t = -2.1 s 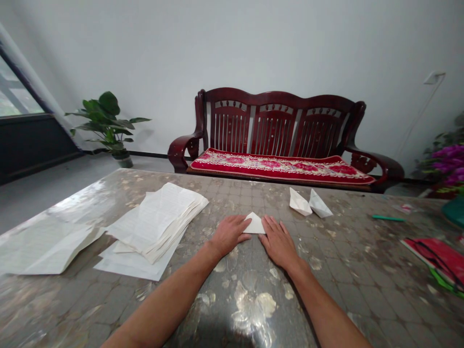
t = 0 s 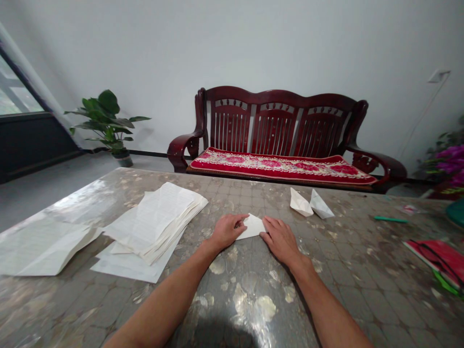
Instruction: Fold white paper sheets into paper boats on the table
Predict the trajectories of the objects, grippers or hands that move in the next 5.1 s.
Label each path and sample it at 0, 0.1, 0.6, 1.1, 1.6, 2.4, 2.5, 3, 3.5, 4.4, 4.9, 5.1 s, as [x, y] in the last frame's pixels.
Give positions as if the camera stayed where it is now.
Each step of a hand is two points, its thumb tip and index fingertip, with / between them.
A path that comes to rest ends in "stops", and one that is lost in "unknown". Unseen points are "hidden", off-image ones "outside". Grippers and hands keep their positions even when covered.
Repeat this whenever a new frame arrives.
folded white paper: [252, 226] [252, 225] [251, 224] [254, 229] [258, 229] [257, 230] [256, 231] [254, 234] [254, 234] [253, 238] stops
left hand: [244, 227]/[248, 217] [244, 225]/[248, 214] [245, 220]/[245, 206] [248, 222]/[251, 216] [248, 225]/[253, 221] [247, 223]/[254, 216] [245, 223]/[253, 217] [243, 228]/[252, 224] [243, 229]/[251, 225] [246, 233]/[253, 231] [243, 233]/[252, 231] [246, 236]/[256, 233]
right hand: [262, 232]/[261, 220] [262, 234]/[261, 219] [262, 231]/[260, 218] [270, 226]/[265, 220] [273, 222]/[275, 205] [268, 228]/[263, 215] [268, 229]/[263, 216] [270, 231]/[262, 225] [269, 235]/[259, 226] [267, 249]/[256, 235] [265, 246]/[262, 243] [264, 246]/[262, 241]

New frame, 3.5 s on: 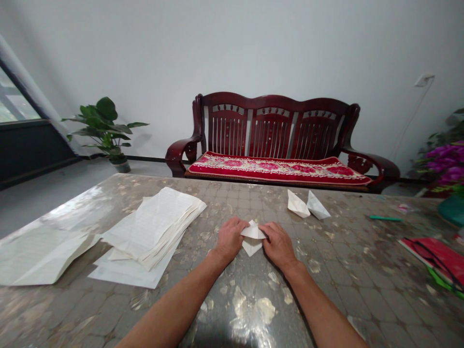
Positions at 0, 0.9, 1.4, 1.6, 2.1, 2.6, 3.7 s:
folded white paper: [252, 237] [252, 241] [252, 242] [253, 242] [255, 242] [256, 240] [248, 219]
left hand: [241, 232]/[249, 228] [245, 236]/[251, 234] [242, 236]/[251, 234] [245, 238]/[254, 235] [250, 241]/[254, 244] [254, 254]/[260, 229] [243, 219]/[239, 221]
right hand: [267, 237]/[257, 229] [266, 251]/[254, 237] [263, 248]/[260, 245] [262, 248]/[260, 243] [264, 246]/[260, 241] [265, 246]/[261, 242] [265, 228]/[268, 212]

